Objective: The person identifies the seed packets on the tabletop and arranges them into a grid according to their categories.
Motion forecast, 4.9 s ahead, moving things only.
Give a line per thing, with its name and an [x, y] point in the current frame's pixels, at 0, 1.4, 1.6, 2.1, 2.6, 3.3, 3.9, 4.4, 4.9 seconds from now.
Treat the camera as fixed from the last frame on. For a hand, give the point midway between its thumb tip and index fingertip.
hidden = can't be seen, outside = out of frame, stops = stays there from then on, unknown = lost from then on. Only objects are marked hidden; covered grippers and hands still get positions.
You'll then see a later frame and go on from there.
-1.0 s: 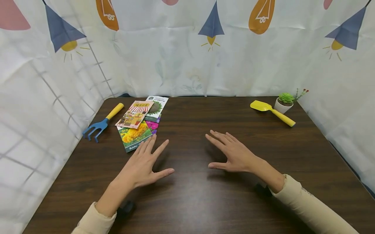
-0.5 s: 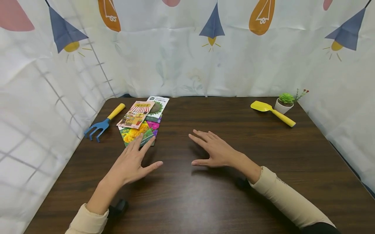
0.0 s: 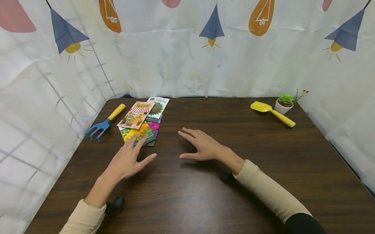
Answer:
pink and purple petunia seed packet: [153, 127] [153, 127] [153, 127] [151, 127] [151, 130] [156, 132] [165, 135] [171, 136] [182, 142]
left hand: [143, 145] [125, 137] [127, 136] [126, 137] [122, 139] stops
right hand: [173, 145] [149, 137] [150, 134] [148, 132] [145, 133] [156, 138] [168, 142] [169, 139] [182, 144]

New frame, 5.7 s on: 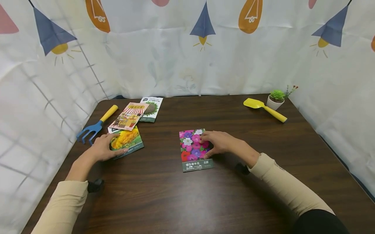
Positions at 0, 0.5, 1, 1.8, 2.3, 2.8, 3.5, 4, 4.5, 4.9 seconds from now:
pink and purple petunia seed packet: [196, 149] [206, 151] [214, 153] [225, 156] [232, 160] [236, 161] stops
yellow sunflower seed packet: hidden hidden [125, 139] [125, 139] [125, 139] [125, 139] [127, 140] [130, 145] [136, 152] [142, 156]
right hand: [196, 152] [207, 156] [215, 157] [228, 160] [234, 163] stops

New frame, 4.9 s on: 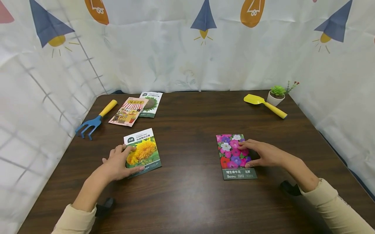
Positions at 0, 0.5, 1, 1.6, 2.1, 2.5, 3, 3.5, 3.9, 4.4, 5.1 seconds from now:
yellow sunflower seed packet: [142, 151] [156, 152] [167, 153] [177, 154] [183, 157] stops
left hand: [132, 160] [147, 162] [158, 162] [169, 163] [174, 165] unknown

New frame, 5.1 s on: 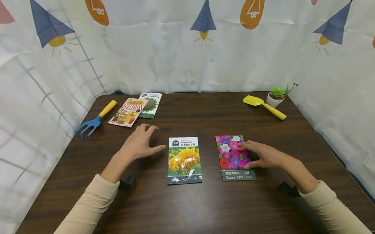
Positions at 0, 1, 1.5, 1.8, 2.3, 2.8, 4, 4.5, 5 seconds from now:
white seed packet with green flower head: [149, 105] [149, 105] [150, 104] [150, 104] [151, 105] [156, 108] [166, 113] [172, 114] [180, 114]
left hand: [154, 138] [145, 113] [145, 111] [146, 111] [149, 112] [150, 113] [165, 118] [171, 119] [179, 118]

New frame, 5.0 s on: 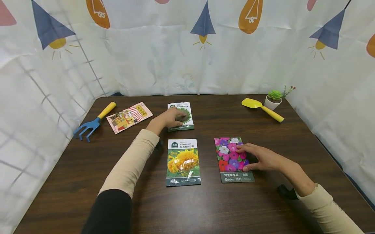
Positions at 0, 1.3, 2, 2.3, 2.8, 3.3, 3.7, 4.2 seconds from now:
white seed packet with green flower head: [180, 116] [203, 113] [212, 112] [216, 113] [222, 112] stops
left hand: [178, 120] [201, 118] [211, 118] [215, 118] [221, 118] [223, 118] [224, 117] [220, 113]

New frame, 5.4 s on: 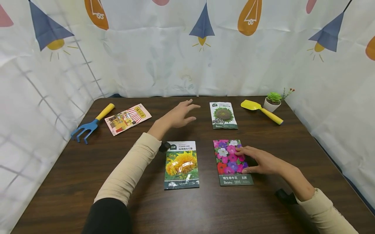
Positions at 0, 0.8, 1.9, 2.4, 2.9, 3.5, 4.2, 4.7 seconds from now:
peach seed packet with red stripes: [128, 119] [128, 119] [128, 118] [128, 117] [130, 119] [131, 121] [133, 123] [136, 123]
left hand: [192, 112] [170, 114] [132, 116] [121, 117] [120, 122] [123, 121] [127, 124] [131, 126]

